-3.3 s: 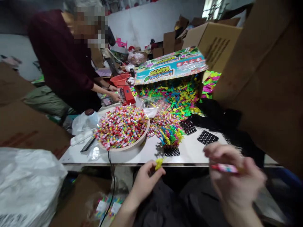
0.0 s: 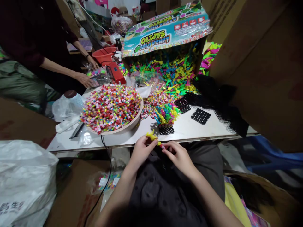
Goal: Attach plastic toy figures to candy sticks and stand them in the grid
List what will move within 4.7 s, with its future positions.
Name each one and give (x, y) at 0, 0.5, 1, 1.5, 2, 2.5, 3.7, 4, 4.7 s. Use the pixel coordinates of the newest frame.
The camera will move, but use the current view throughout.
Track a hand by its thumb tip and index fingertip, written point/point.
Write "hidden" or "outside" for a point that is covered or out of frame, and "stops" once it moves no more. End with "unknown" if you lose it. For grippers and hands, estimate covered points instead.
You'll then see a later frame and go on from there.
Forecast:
yellow plastic toy figure: (152, 137) (193, 125) (186, 122) (182, 121) (179, 122) (175, 121) hidden hidden hidden
wrapped candy stick with red tip: (164, 147) (183, 136) (178, 128) (175, 128) (174, 128) (172, 128) hidden hidden hidden
left hand: (157, 140)/(156, 138) (159, 143)/(160, 133) (158, 143)/(160, 133) (158, 142)/(160, 133) (157, 142)/(161, 133) (158, 142)/(162, 133) (142, 132)/(147, 133) (141, 134)/(144, 139) (141, 134)/(144, 140)
right hand: (163, 150)/(162, 148) (182, 136)/(186, 135) (177, 127)/(180, 127) (173, 127)/(176, 128) (172, 128)/(175, 129) (172, 128)/(174, 128) (173, 99)/(173, 100) (163, 103)/(159, 100) (184, 79)/(190, 77)

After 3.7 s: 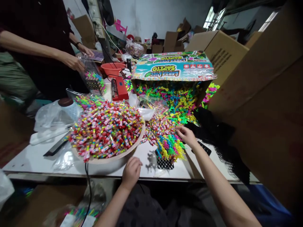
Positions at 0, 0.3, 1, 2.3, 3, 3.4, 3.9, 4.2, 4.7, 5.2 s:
pink plastic toy figure: hidden hidden hidden (159, 189) (137, 196) (142, 198) (146, 200) (145, 203) (144, 206) (145, 209)
wrapped candy stick with red tip: hidden hidden hidden (192, 200) (167, 199) (171, 202) (172, 199) (173, 199) (172, 201) (173, 204)
left hand: (138, 163)/(143, 165) (137, 166)/(139, 174) (136, 165)/(138, 173) (162, 189)/(156, 187) (140, 197)/(136, 193) (145, 200)/(144, 195) (149, 204)/(152, 199) (150, 206)/(153, 201) (149, 208)/(153, 203) (149, 212)/(154, 208)
right hand: (177, 130)/(176, 129) (164, 129)/(161, 125) (187, 109)/(192, 109) (189, 201)/(183, 198) (163, 204)/(164, 190) (165, 202)/(163, 195) (166, 200)/(163, 192) (167, 200)/(165, 193) (167, 202)/(166, 197) (166, 207)/(165, 199)

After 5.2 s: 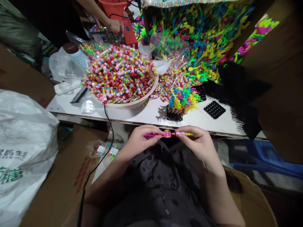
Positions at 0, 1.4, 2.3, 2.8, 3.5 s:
pink plastic toy figure: (158, 134) (191, 120) (226, 114) (206, 110) (201, 108)
wrapped candy stick with red tip: (183, 134) (190, 138) (208, 119) (194, 113) (191, 113)
left hand: (162, 136)/(166, 134) (165, 125)/(168, 118) (170, 130)/(180, 119) stops
right hand: (177, 134)/(175, 131) (190, 135)/(186, 136) (203, 116)/(207, 119) (191, 110)/(191, 113) (189, 110)/(189, 113)

